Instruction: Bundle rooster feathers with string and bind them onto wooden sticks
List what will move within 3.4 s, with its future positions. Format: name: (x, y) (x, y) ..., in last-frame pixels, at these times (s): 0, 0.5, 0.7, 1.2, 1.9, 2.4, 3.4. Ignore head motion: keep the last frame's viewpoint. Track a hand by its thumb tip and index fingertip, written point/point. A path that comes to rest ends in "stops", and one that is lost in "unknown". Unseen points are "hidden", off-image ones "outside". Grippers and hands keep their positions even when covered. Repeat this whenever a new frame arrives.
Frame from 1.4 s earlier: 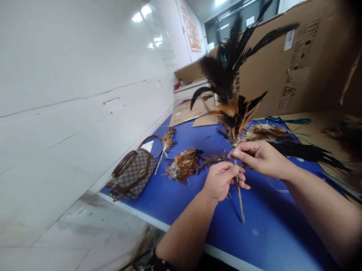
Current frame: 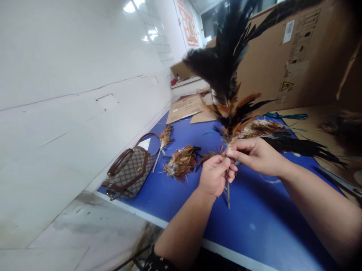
stick with long black and brown feathers: (231, 113) (231, 115) (236, 115) (229, 114) (229, 116) (261, 123) (227, 115)
left hand: (232, 159)/(228, 164) (230, 157)/(234, 163) (232, 158)/(230, 164) (223, 153)/(225, 159) (218, 150)/(216, 144) (226, 156)/(230, 151) (213, 149)/(218, 153)
right hand: (227, 155)/(232, 165) (228, 156)/(233, 165) (227, 156)/(231, 164) (228, 156)/(228, 161) (226, 156)/(232, 164) (235, 150)/(231, 153) (228, 143)/(238, 155)

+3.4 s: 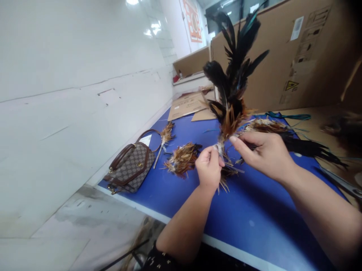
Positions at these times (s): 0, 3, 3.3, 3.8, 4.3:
stick with long black and brown feathers: (231, 114) hidden (162, 99) (177, 107) (168, 123)
stick with short brown feathers: (166, 134) hidden (183, 101) (189, 114) (172, 129)
right hand: (232, 142)/(241, 154) (220, 165)/(224, 173) (219, 166)/(225, 174) (222, 169)/(227, 176) (217, 181)/(223, 188)

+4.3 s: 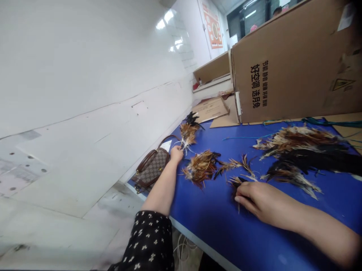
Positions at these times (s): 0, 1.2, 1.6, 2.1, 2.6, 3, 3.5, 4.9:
stick with long black and brown feathers: (187, 130) (200, 135) stops
sparse strand of brown feathers: (235, 165) (235, 165) (235, 165) (251, 171) (223, 156) hidden hidden hidden
tuft of dark and golden-brown feathers: (236, 188) (236, 188) (236, 188) (236, 188) (236, 188) (248, 193) (238, 181) (256, 192)
left hand: (185, 146)/(183, 147) (233, 162)/(231, 158) (227, 158)/(229, 159) (246, 170)/(255, 170) (226, 149)/(227, 149) (253, 187)/(254, 188) (232, 167)/(233, 167) (249, 182)/(247, 179)
right hand: (237, 197)/(244, 206) (237, 232)/(244, 245) (238, 231)/(244, 244) (237, 229)/(242, 243) (236, 228)/(243, 242) (236, 229)/(243, 241) (237, 230)/(243, 243) (255, 200)/(248, 200)

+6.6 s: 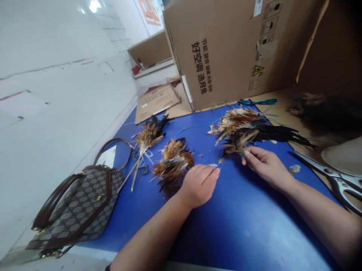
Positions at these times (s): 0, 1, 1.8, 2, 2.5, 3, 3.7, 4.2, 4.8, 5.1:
tuft of grey and tan feathers: (241, 145) (221, 167) (220, 175) (221, 171) (242, 153) hidden hidden hidden hidden hidden
left hand: (214, 179)/(223, 171) (208, 177)/(218, 164) (218, 178)/(221, 174) (214, 174)/(218, 171) (196, 163)/(200, 159) (182, 160)/(183, 149) (183, 163)/(185, 155) (174, 160)/(180, 153) (177, 159)/(181, 156) (180, 159)/(182, 156)
right hand: (243, 152)/(244, 163) (228, 167)/(229, 172) (225, 173)/(222, 174) (229, 167)/(225, 167) (249, 150)/(246, 147) (226, 163)/(221, 154) (210, 244)/(188, 221) (200, 206)/(187, 184) (206, 175)/(198, 157) (238, 264)/(210, 233)

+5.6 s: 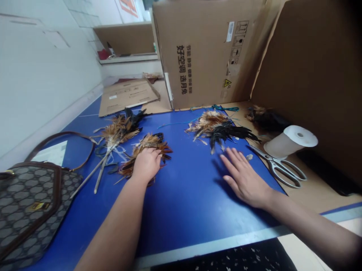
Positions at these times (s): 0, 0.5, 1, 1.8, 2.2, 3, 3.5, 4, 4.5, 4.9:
small bunch of slender black feathers: hidden hidden hidden hidden hidden (210, 143) (203, 155) (196, 153) (202, 159) (193, 154)
right hand: (225, 178)/(221, 157) (208, 154)/(211, 142) (216, 199)/(201, 180) unknown

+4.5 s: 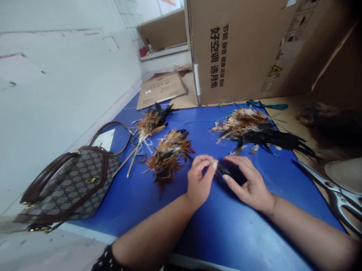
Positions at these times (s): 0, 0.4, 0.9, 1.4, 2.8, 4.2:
small bunch of slender black feathers: (225, 170) (215, 162) (218, 188) (212, 192) (209, 206) (211, 206)
small fluffy tan feather: hidden hidden (231, 134) (232, 145) (168, 149) hidden
left hand: (215, 165)/(217, 165) (195, 156)/(200, 157) (211, 165)/(217, 172) (212, 163)/(214, 163) (212, 165)/(210, 175) (220, 169)/(224, 170)
right hand: (227, 175)/(226, 160) (232, 168)/(228, 167) (231, 133)/(227, 132) (230, 140)/(232, 144) (171, 156)/(171, 148) (231, 165)/(231, 165)

